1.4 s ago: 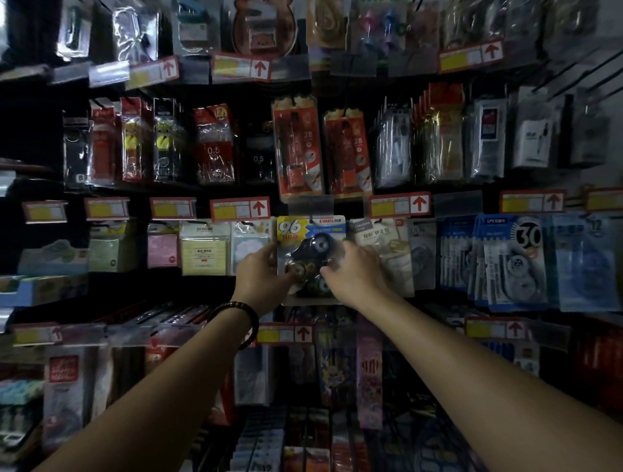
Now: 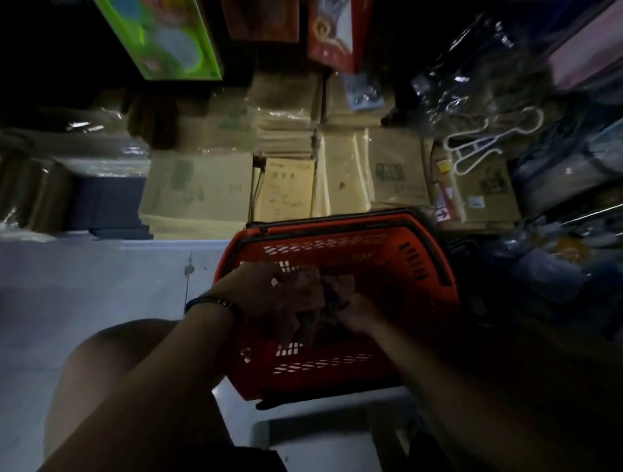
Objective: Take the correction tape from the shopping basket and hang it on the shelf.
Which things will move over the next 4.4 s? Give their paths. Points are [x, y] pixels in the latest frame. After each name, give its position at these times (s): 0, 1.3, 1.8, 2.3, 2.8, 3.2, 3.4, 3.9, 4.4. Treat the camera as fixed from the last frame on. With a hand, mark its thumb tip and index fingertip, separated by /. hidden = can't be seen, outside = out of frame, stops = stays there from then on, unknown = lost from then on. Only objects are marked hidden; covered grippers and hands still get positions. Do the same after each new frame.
beige correction tape pack: hidden [303, 265] [243, 228] [245, 218] [259, 247] [308, 249] [298, 251] [321, 189] hidden
blue 30 correction tape pack: hidden hidden hidden hidden [333, 264] [365, 245] [368, 244] [518, 262] hidden
left hand: [297, 283]/[292, 284] [299, 267]/[299, 266] [246, 234]/[236, 228] [252, 224]/[242, 224] [266, 242]/[255, 238] [329, 254]/[323, 242] [371, 286]/[335, 240] [409, 267]/[387, 203] unknown
right hand: [329, 314]/[332, 312] [328, 295]/[335, 297] [293, 312]/[294, 307] [296, 317]/[297, 315] [369, 292]/[359, 287] [364, 315]/[365, 308] [357, 348]/[353, 320] [541, 278]/[586, 162] unknown

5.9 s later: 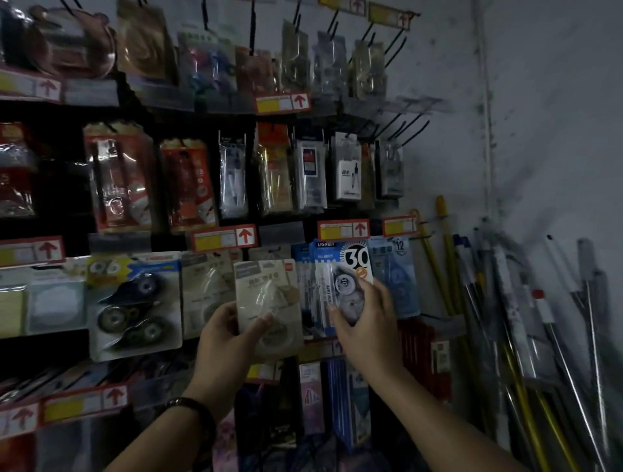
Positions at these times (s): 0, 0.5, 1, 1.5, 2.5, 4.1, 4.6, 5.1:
beige correction tape pack: [269, 308] [265, 317] [265, 320] [235, 317] [211, 291] hidden hidden hidden
left hand: [268, 314]/[259, 302] [263, 321]/[251, 309] [263, 323]/[252, 310] [226, 322]/[218, 308] [204, 307]/[182, 264] outside unknown
right hand: [331, 305]/[358, 278] [336, 293]/[357, 269] [338, 298]/[361, 269] [280, 310]/[292, 284] [219, 301]/[247, 259] outside unknown

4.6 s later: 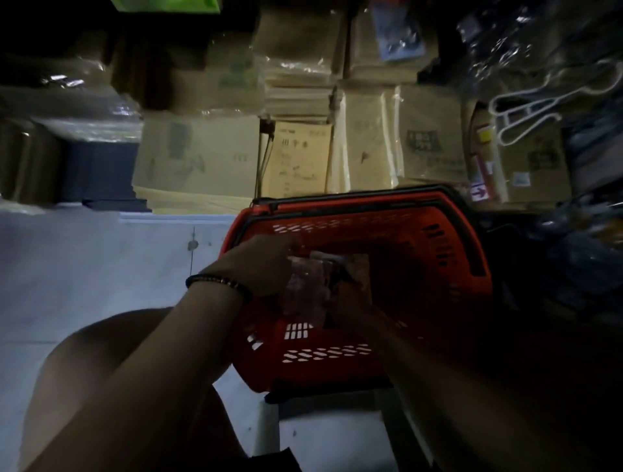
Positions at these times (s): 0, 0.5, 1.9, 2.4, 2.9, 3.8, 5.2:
blue 30 correction tape pack: hidden hidden [312, 223] [314, 231] [312, 231] [335, 208] hidden
yellow 96 correction tape three-pack: hidden hidden hidden hidden [336, 316] [474, 263] hidden

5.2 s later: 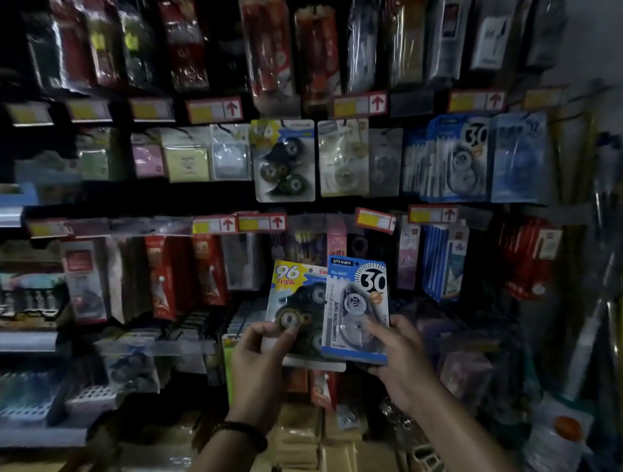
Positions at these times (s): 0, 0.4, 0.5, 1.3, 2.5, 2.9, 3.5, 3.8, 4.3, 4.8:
blue 30 correction tape pack: [356, 309] [334, 262] [334, 242] [326, 181] [369, 166] [419, 163] [476, 151] [473, 152] [475, 151] [470, 152]
yellow 96 correction tape three-pack: [304, 315] [281, 268] [277, 249] [276, 151] [280, 157] stops
left hand: [301, 328]/[281, 335] [273, 284]/[266, 264] [266, 264]/[260, 245] [265, 159]/[240, 120] [286, 166]/[266, 158] [397, 208]/[390, 178] [450, 180]/[445, 146] [449, 179]/[441, 147] [453, 177]/[440, 145] [448, 175]/[435, 145]
right hand: [363, 321]/[366, 321] [346, 280]/[345, 275] [344, 259]/[346, 255] [342, 191]/[340, 188] [380, 181]/[388, 161] [424, 179]/[443, 151] [471, 169]/[501, 142] [470, 168]/[495, 140] [477, 159]/[499, 137] [473, 169]/[483, 149]

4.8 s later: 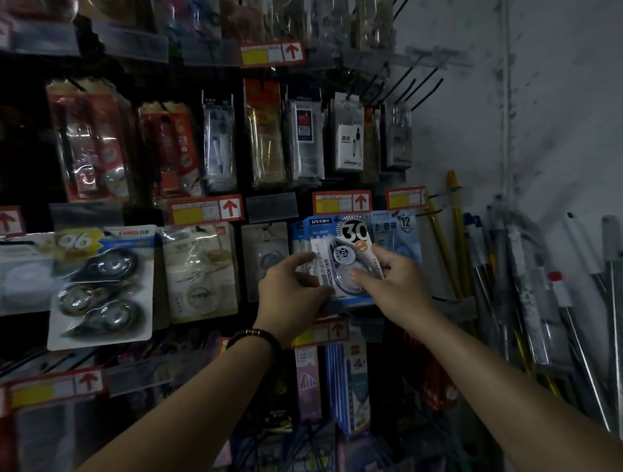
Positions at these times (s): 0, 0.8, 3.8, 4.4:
left hand: [328, 287]/[310, 250] outside outside outside
right hand: [355, 277]/[362, 251] [317, 422]/[317, 411] outside outside

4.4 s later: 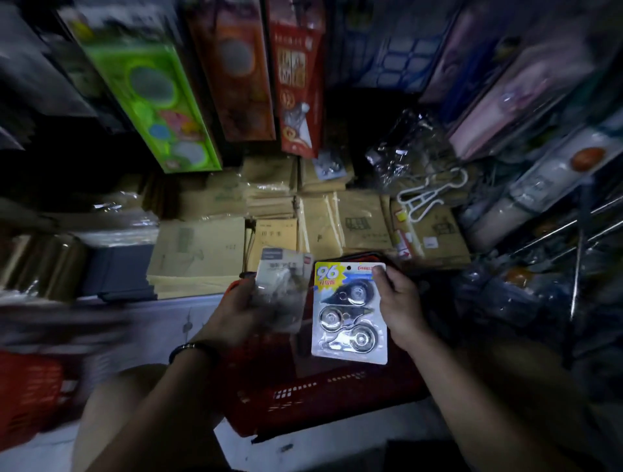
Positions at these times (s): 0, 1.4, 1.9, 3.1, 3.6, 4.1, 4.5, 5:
yellow 96 correction tape three-pack: [349, 311] outside hidden hidden hidden hidden hidden hidden
right hand: [375, 268]/[364, 275] outside unknown

